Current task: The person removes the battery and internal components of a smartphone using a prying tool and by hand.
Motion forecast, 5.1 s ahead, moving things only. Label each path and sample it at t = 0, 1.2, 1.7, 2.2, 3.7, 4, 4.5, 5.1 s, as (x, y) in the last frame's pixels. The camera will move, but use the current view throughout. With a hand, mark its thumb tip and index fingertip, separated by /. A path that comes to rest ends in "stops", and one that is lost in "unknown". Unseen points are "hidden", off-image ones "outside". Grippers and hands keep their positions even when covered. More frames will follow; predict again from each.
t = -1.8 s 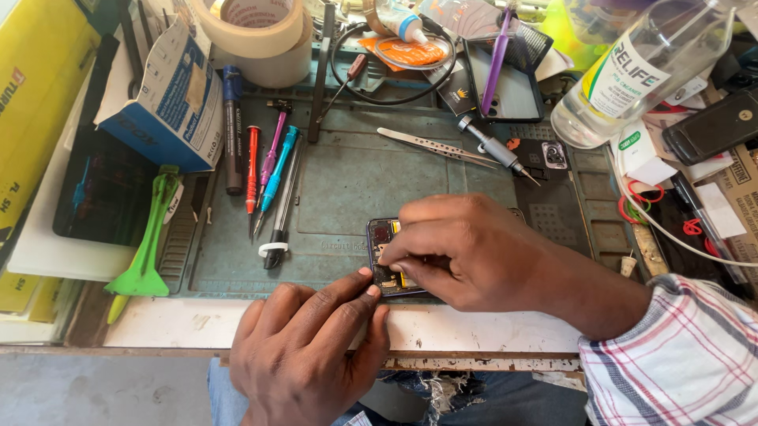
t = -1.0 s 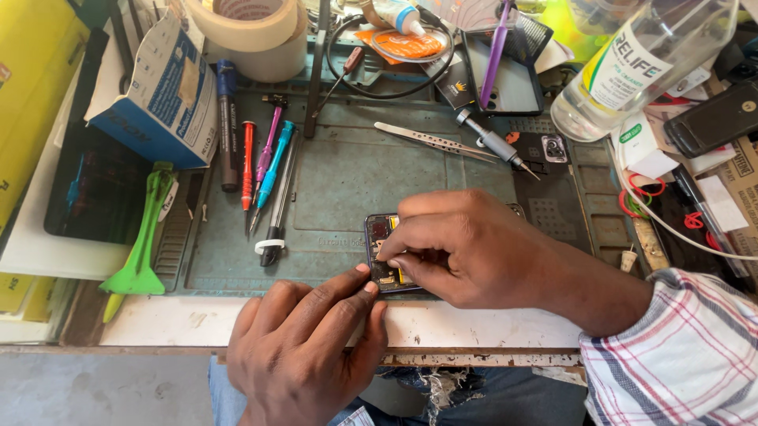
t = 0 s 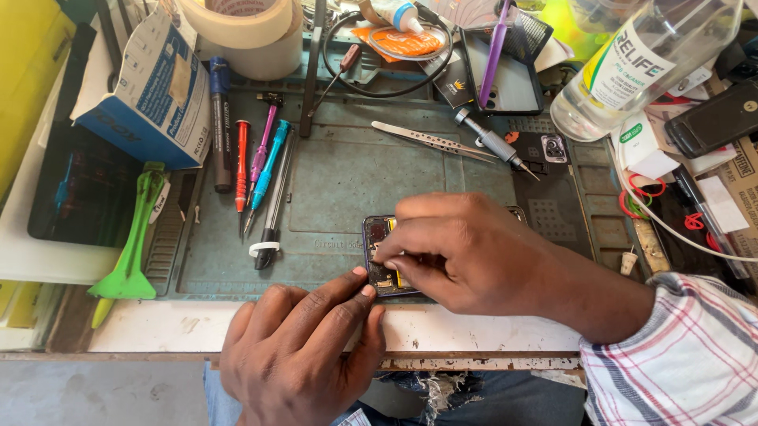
opened smartphone with exposed battery: (434, 252) (434, 252) (434, 252) (434, 252) (447, 236) (430, 218) (397, 212) (403, 216)
small thin metal prying tool: hidden hidden hidden hidden (443, 196) (453, 178) (423, 208) hidden
left hand: (375, 299)/(368, 287) (371, 307)/(359, 295) (349, 312)/(360, 287) (351, 312)/(360, 290) (365, 258)/(354, 233) (356, 197)/(333, 203) (420, 239)/(350, 176) (439, 287)/(354, 192)
right hand: (397, 266)/(390, 257) (408, 294)/(397, 287) (406, 285)/(395, 281) (423, 266)/(417, 262) (452, 200)/(456, 184) (460, 176)/(463, 164) (437, 209)/(440, 199) (429, 156)/(431, 146)

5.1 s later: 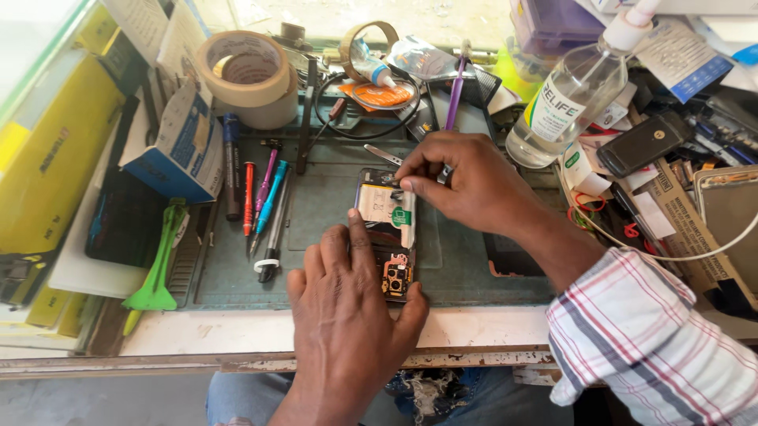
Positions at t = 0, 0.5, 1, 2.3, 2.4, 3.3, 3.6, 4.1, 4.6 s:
left hand: (417, 288)/(344, 214) (435, 320)/(370, 229) (464, 347)/(381, 236) (460, 338)/(378, 239) stops
right hand: (403, 185)/(405, 177) (391, 166)/(392, 160) (386, 174)/(386, 169) (376, 187)/(378, 180) (375, 191)/(377, 184) (375, 189)/(377, 182) (375, 191)/(377, 184) stops

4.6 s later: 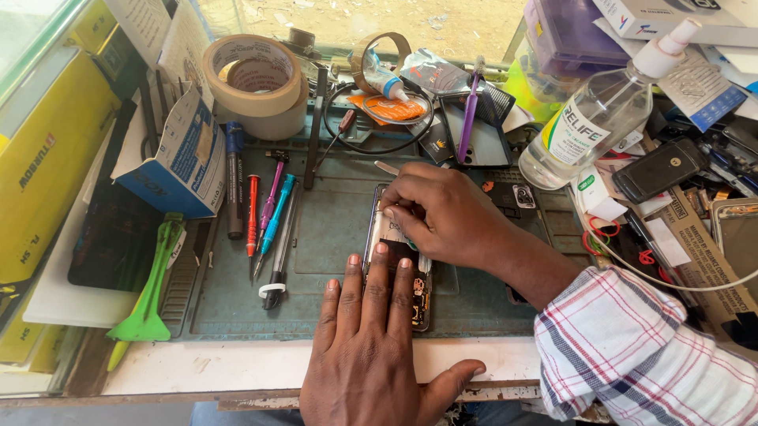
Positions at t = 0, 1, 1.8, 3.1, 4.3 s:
right hand: (388, 213)/(390, 204) (390, 221)/(392, 215) (394, 194)/(393, 190) (392, 199)/(390, 192) (392, 212)/(394, 204)

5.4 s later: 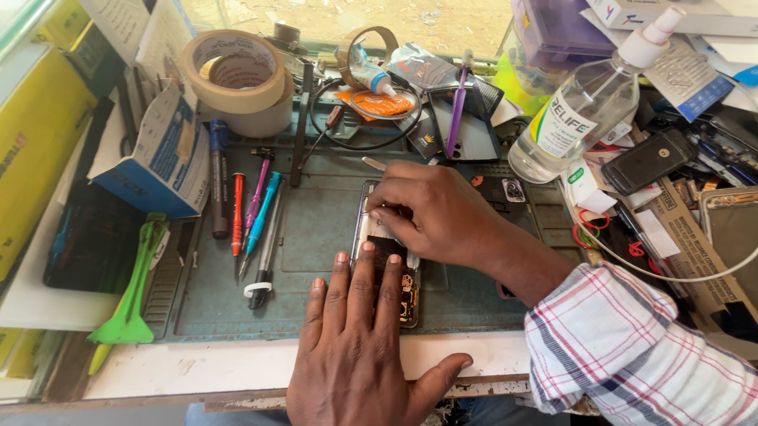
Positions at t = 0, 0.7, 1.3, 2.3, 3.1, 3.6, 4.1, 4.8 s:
left hand: (465, 357)/(387, 249) (463, 356)/(387, 249) (461, 356)/(384, 250) (456, 356)/(378, 260) (451, 355)/(375, 261) (433, 356)/(384, 286) (340, 277)/(324, 283) (414, 388)/(365, 267)
right hand: (375, 215)/(375, 209) (379, 213)/(381, 206) (375, 211)/(379, 204) (374, 249)/(368, 240) (371, 253)/(364, 245) (380, 240)/(374, 233) (366, 272)/(357, 263) (375, 223)/(371, 213)

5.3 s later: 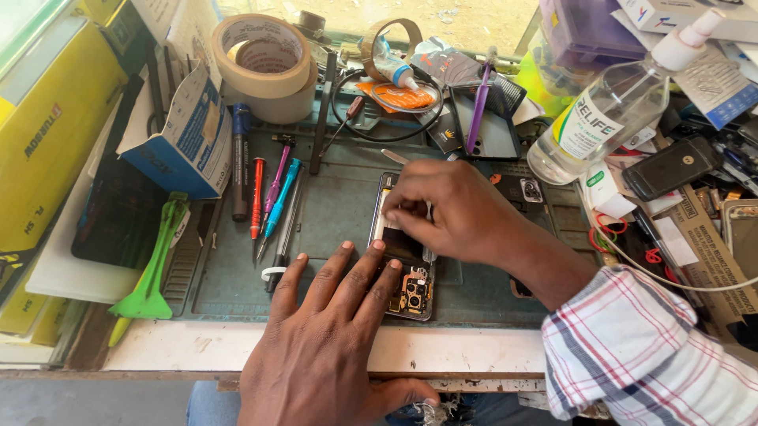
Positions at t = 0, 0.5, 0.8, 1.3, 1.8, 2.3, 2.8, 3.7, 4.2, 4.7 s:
small thin metal prying tool: hidden hidden hidden hidden hidden hidden hidden (405, 170) (403, 171) (388, 207)
left hand: (438, 397)/(386, 256) (442, 400)/(388, 260) (443, 402)/(388, 261) (441, 400)/(385, 262) (444, 399)/(390, 262) (443, 400)/(387, 263) (443, 398)/(389, 263) (436, 395)/(389, 257) (428, 349)/(370, 272) (421, 348)/(383, 271)
right hand: (391, 217)/(391, 210) (397, 183)/(399, 177) (402, 179)/(402, 173) (399, 193)/(396, 187) (404, 179)/(402, 175) (402, 188)/(401, 182) (401, 181)/(399, 175) (411, 172)/(415, 167) (414, 173)/(396, 150) (399, 213)/(379, 191)

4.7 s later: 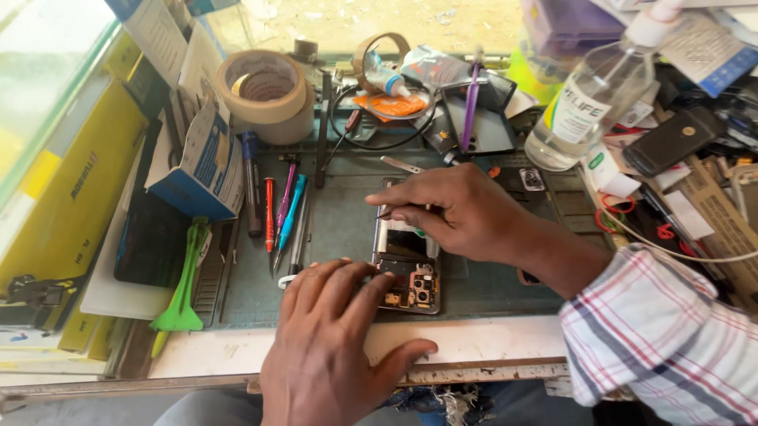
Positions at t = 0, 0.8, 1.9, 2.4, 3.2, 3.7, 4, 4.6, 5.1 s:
left hand: (428, 344)/(385, 275) (419, 350)/(385, 277) (412, 331)/(384, 280) (409, 331)/(382, 283) (411, 331)/(381, 283) (411, 332)/(381, 284) (410, 332)/(380, 284) (373, 298)/(342, 259) (328, 292)/(325, 271)
right hand: (396, 219)/(375, 200) (398, 229)/(397, 218) (397, 254)/(389, 247) (400, 253)/(392, 245) (397, 251)/(392, 244) (397, 255)/(391, 248) (395, 262)/(387, 255) (386, 277)/(377, 271) (392, 237)/(385, 230)

